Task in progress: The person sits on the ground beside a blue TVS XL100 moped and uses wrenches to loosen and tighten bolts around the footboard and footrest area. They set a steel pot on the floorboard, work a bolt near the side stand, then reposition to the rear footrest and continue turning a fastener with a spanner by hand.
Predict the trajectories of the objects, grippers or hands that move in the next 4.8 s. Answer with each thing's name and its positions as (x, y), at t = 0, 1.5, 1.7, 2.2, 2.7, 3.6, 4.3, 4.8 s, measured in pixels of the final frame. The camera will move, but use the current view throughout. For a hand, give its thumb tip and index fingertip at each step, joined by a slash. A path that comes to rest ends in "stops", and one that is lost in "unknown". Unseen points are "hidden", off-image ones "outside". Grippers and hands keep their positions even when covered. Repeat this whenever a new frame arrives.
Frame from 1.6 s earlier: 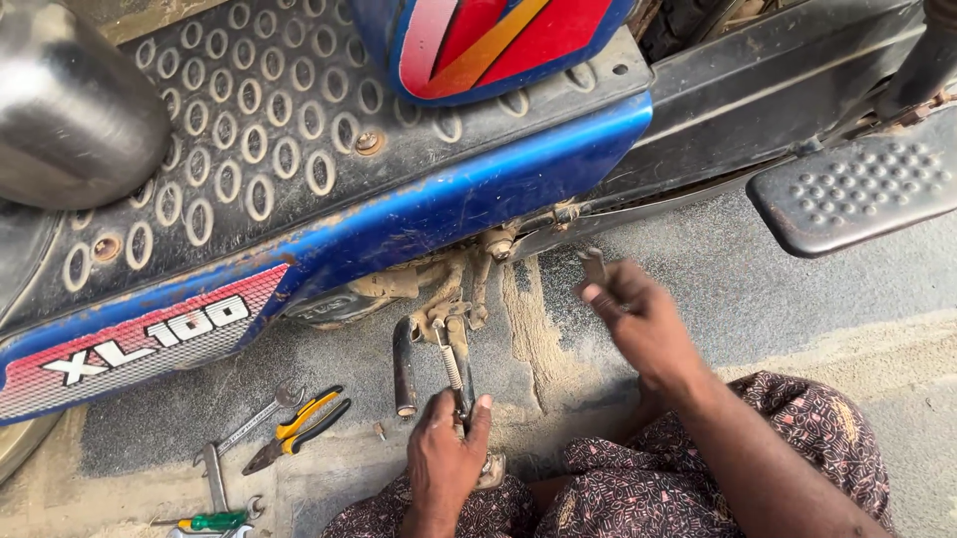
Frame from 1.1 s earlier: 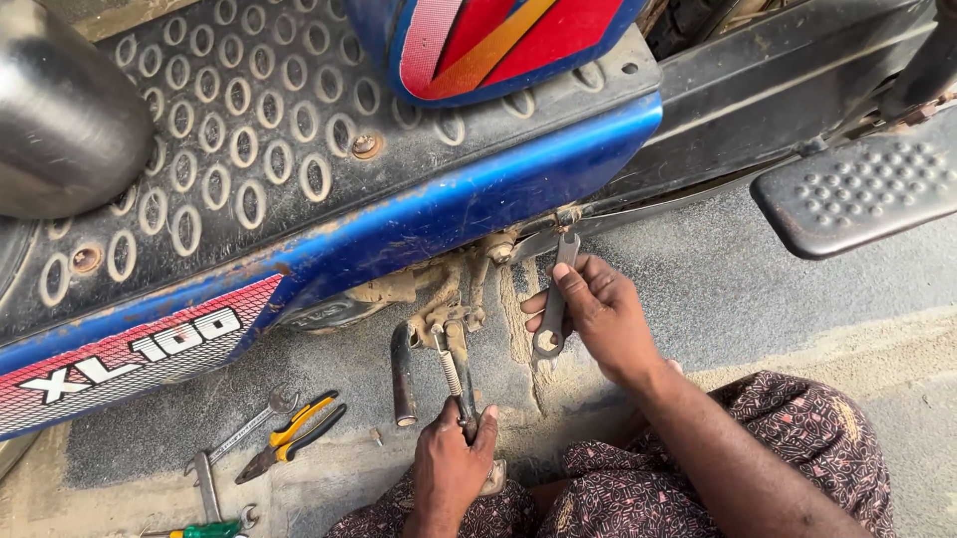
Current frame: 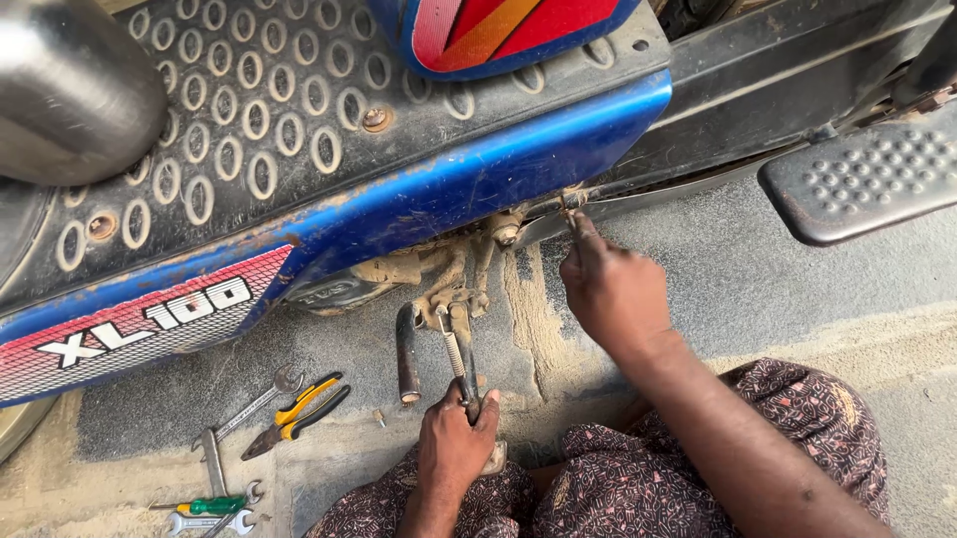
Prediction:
dark flat spanner: (577, 236) (603, 277) (600, 273) (590, 286) (559, 268) hidden (538, 261) (538, 262)
right hand: (576, 254)/(579, 217) (579, 215)/(558, 233) (581, 209)/(561, 225) (586, 232)/(569, 243) (571, 239)/(547, 246) (609, 250)/(597, 220) (572, 225)/(542, 234) (611, 242)/(600, 230)

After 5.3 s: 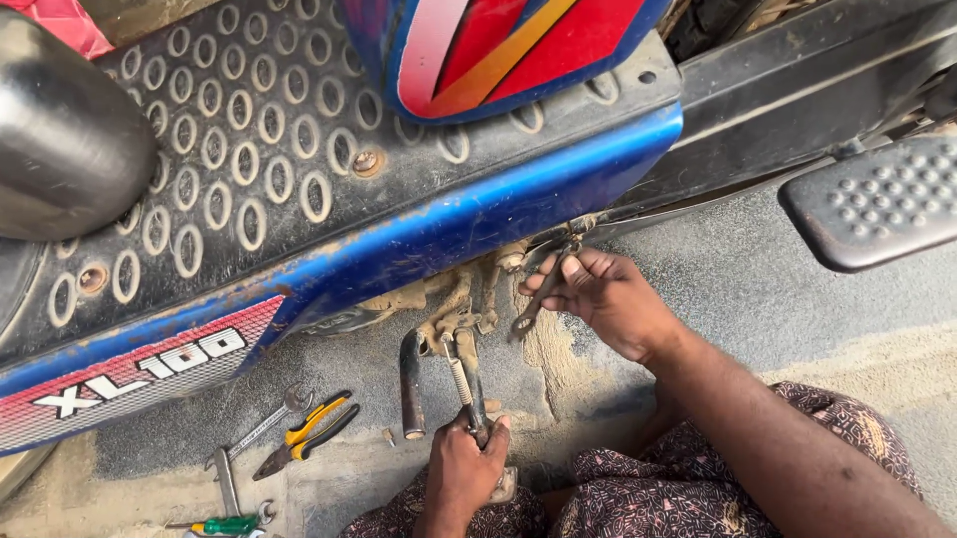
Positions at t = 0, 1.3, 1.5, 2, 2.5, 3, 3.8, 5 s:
right hand: (570, 257)/(545, 269) (573, 264)/(550, 274) (575, 248)/(548, 259) (613, 269)/(601, 254) (573, 252)/(548, 264) (571, 248)/(543, 260) (604, 262)/(601, 259) (571, 257)/(551, 259)

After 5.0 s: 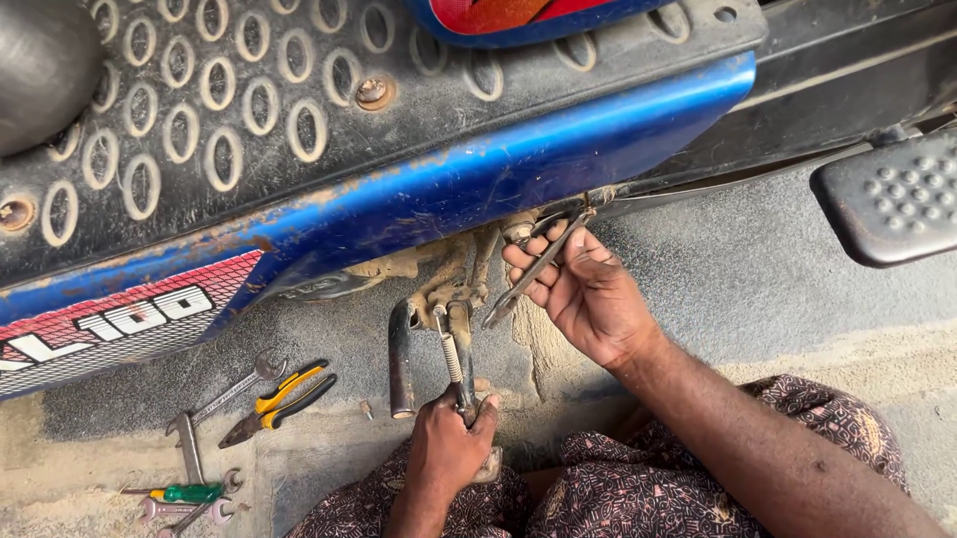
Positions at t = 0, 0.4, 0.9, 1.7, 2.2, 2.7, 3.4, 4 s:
dark flat spanner: (538, 267) (539, 267) (536, 258) (536, 256) (549, 258) (616, 224) (669, 216) (697, 188)
right hand: (578, 237)/(556, 237) (578, 236)/(555, 234) (592, 224)/(560, 227) (568, 220)/(551, 236) (558, 231)/(568, 241) (603, 236)/(628, 231) (683, 225)/(695, 234) (836, 168)/(755, 168)

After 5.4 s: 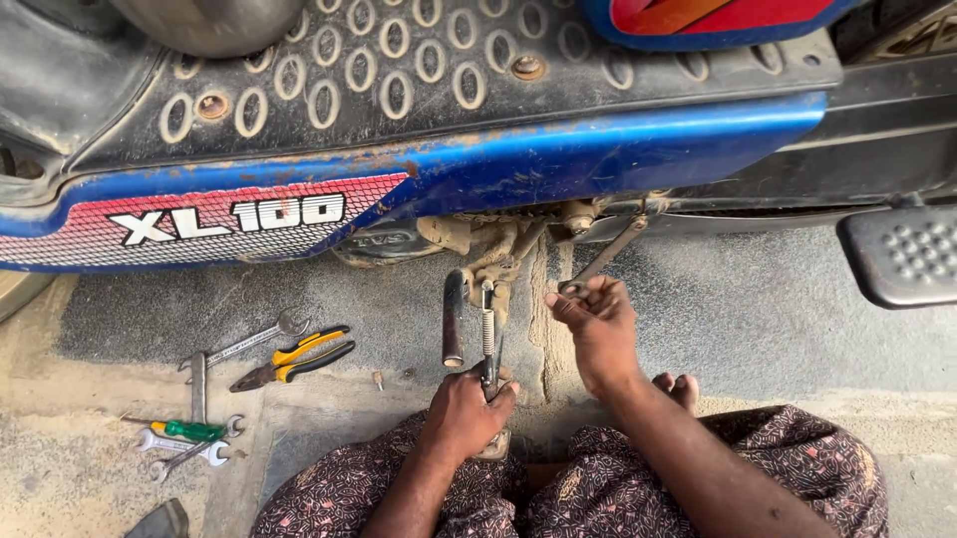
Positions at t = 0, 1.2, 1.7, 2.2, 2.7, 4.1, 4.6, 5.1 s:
dark flat spanner: (604, 256) (636, 250) (687, 238) (740, 192) (687, 199) (635, 242) (686, 232) (726, 183)
small rusty nut: (641, 220) (628, 218) (633, 218) (660, 198) hidden (637, 207) (629, 214) (667, 184)
right hand: (556, 299)/(583, 289) (669, 275)/(627, 281) (760, 252)/(732, 253) (832, 212)/(798, 176) (752, 197)/(715, 178) (625, 278)/(634, 269) (758, 257)/(739, 253) (806, 198)/(766, 176)

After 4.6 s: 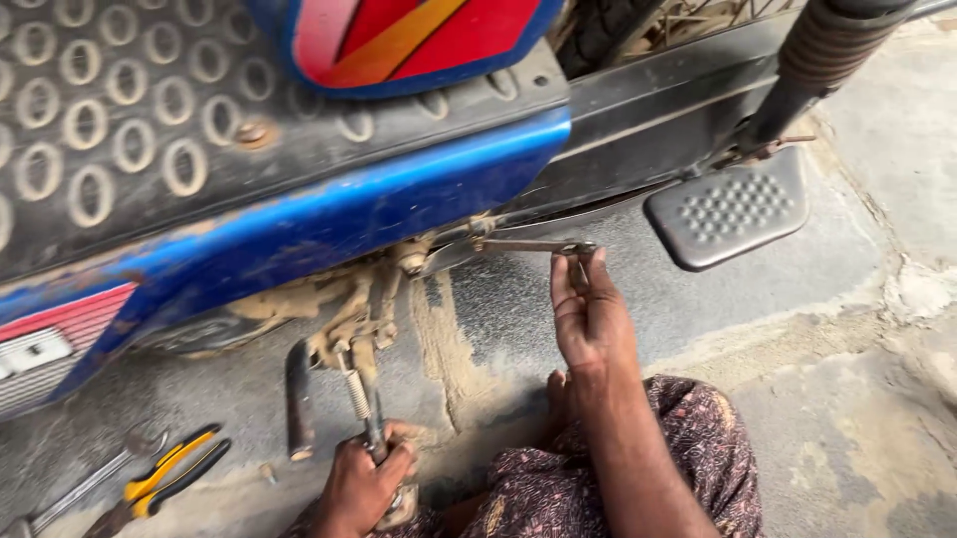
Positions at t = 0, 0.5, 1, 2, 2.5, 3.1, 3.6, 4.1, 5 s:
dark flat spanner: (535, 247) (522, 217) (428, 281) (527, 247) (494, 251) (454, 304) (533, 275) (488, 298) (502, 294)
small rusty nut: (478, 244) (466, 227) (463, 242) (472, 237) hidden hidden (481, 258) (473, 254) (479, 246)
left hand: (406, 447)/(413, 438) (413, 442)/(424, 431) (414, 449)/(422, 437) (408, 443)/(416, 433) (426, 439)/(429, 425) (430, 463)/(432, 443) (417, 465)/(417, 452) (413, 458)/(422, 441) (417, 453)/(425, 439)
right hand: (602, 255)/(586, 254) (590, 217)/(555, 201) (405, 318)/(427, 304) (590, 254)/(589, 240) (561, 254)/(535, 232) (430, 339)/(449, 328) (543, 299)/(551, 292) (461, 306)/(463, 299) (497, 244)/(468, 259)

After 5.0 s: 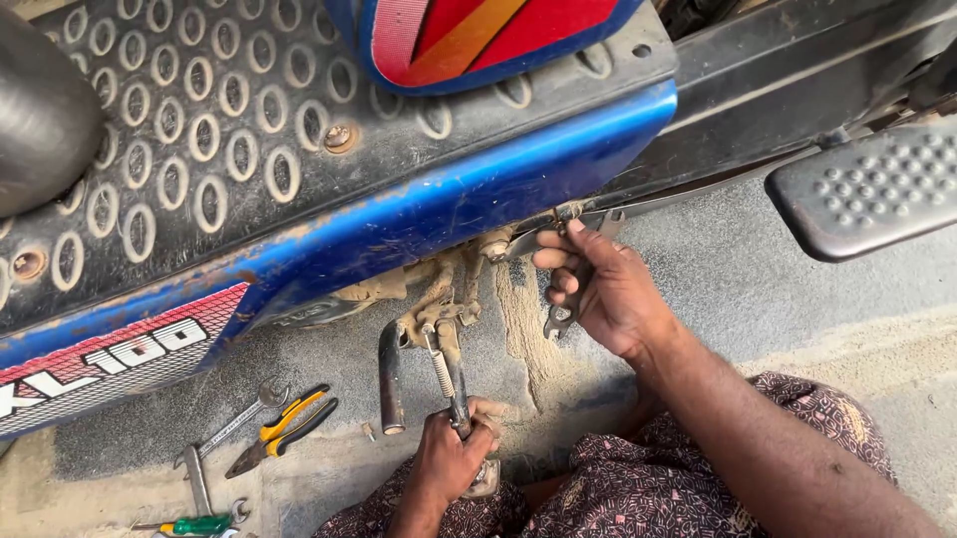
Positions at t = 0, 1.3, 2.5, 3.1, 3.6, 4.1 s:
dark flat spanner: (583, 276) (611, 263) (488, 393) (575, 348) hidden hidden
small rusty nut: (561, 226) (552, 244) hidden hidden (395, 418) (395, 418)
left hand: (489, 426)/(498, 414) (445, 425)/(445, 406) (423, 389)/(413, 397) (383, 392)/(373, 397) unknown
right hand: (580, 223)/(548, 239) (564, 248)/(578, 239) (482, 417)/(490, 394) (612, 362)/(596, 348) unknown

